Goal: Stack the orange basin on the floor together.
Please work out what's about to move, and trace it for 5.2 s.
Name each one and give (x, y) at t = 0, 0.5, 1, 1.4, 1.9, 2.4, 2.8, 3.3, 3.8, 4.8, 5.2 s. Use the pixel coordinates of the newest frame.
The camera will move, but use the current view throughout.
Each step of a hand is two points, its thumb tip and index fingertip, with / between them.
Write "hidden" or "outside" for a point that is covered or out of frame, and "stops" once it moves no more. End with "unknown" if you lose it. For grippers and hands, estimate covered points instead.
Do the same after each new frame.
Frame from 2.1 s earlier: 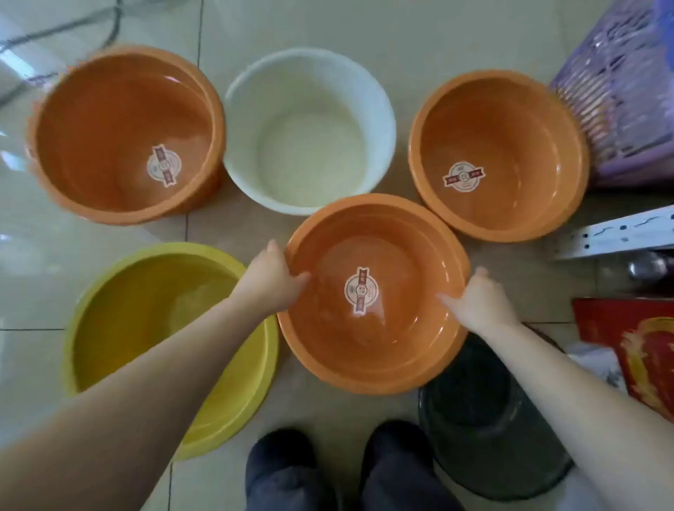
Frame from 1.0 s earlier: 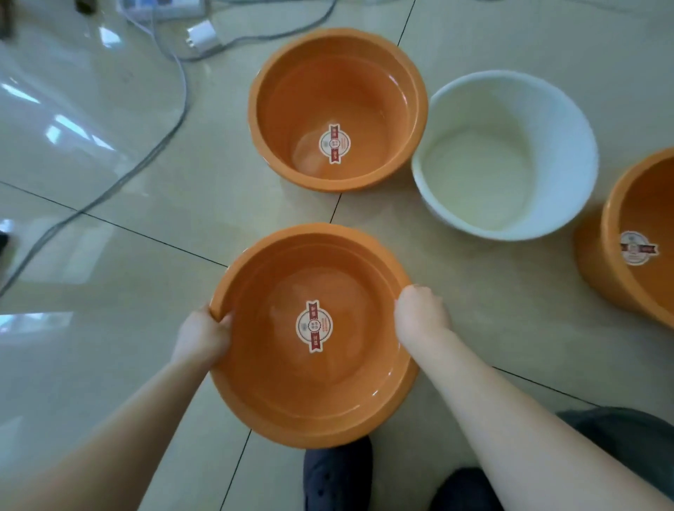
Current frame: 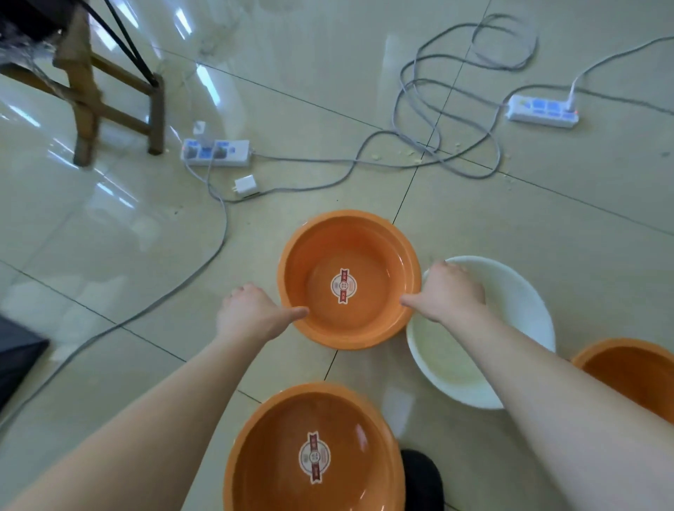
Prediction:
orange plastic basin: (349, 279) (349, 278) outside (314, 502) outside (608, 426) (525, 346) (477, 339) (498, 329) hidden hidden
orange plastic basin: (634, 374) (634, 374) (634, 374) (634, 374) (634, 374) (634, 374) (634, 374) (634, 374) (593, 425) (480, 343) (454, 346)
left hand: (312, 306)/(255, 304) (286, 285)/(278, 285) (200, 499)/(192, 508) (232, 497)/(221, 506) (259, 490)/(245, 508) (449, 329)/(431, 337) (436, 303)/(423, 304) (415, 313)/(394, 300) (663, 391)/(608, 334) (441, 290)/(427, 286) (400, 315)/(387, 313)
right hand: (398, 294)/(436, 274) (406, 262)/(423, 248) (416, 443)/(423, 430) (399, 462)/(402, 449) (431, 472)/(441, 470) outside (622, 346)/(628, 344) (550, 345)/(561, 341) outside (599, 385)/(597, 400) (526, 386)/(527, 399)

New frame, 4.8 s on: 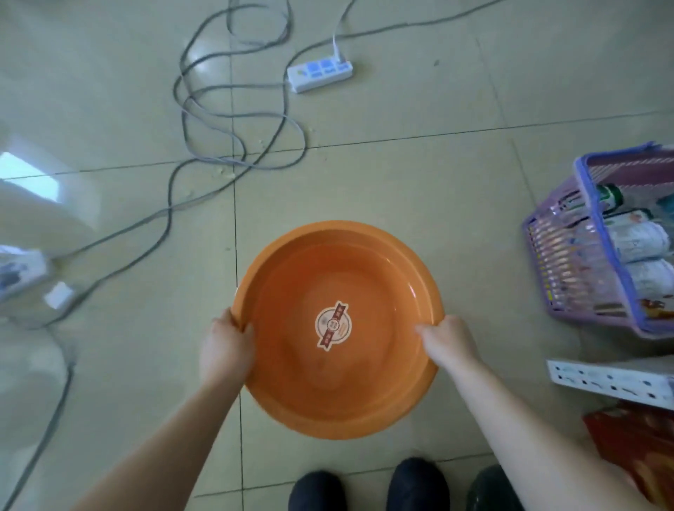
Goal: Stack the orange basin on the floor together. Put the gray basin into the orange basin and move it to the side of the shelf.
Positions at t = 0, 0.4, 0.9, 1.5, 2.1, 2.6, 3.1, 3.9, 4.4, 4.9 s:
orange plastic basin: (337, 329) (335, 333) (331, 335) (331, 335) (331, 335) (331, 335) (334, 336) (484, 387) (528, 407) (512, 394)
translucent gray basin: (493, 492) (493, 492) (493, 492) outside (443, 422) (333, 330) (333, 335) (483, 386) (528, 406) (511, 393)
left hand: (248, 323)/(242, 321) (262, 344)/(254, 346) (420, 411)/(367, 351) outside/(472, 499) (356, 420)/(350, 431) (263, 339)/(243, 326) (283, 345)/(229, 332) (419, 364)/(390, 350) (473, 373)/(448, 358) (464, 367)/(439, 353)
right hand: (416, 324)/(426, 333) (396, 337)/(406, 344) (523, 477)/(553, 479) outside (536, 479)/(545, 501) (394, 337)/(409, 335) (376, 338)/(424, 323) (558, 418)/(571, 427) (590, 446)/(606, 461) (563, 429)/(574, 437)

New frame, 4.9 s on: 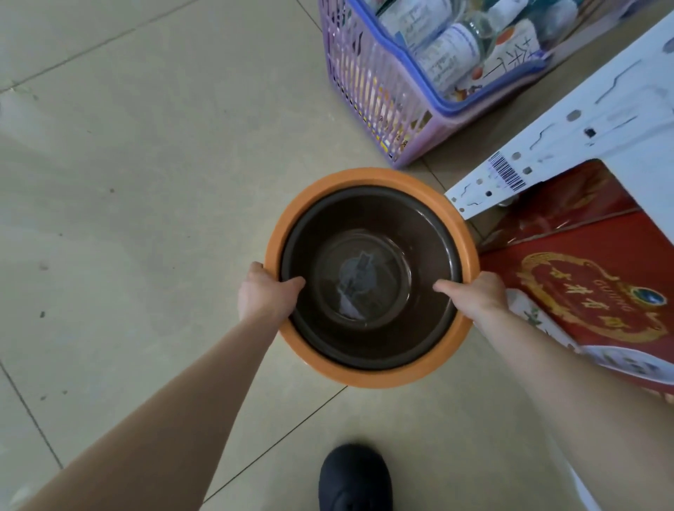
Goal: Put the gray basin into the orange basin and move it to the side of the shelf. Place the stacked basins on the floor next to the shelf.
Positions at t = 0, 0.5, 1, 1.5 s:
left hand: (300, 278)/(272, 276) (297, 309)/(233, 289) outside unknown
right hand: (433, 284)/(450, 286) (457, 321)/(484, 318) outside unknown

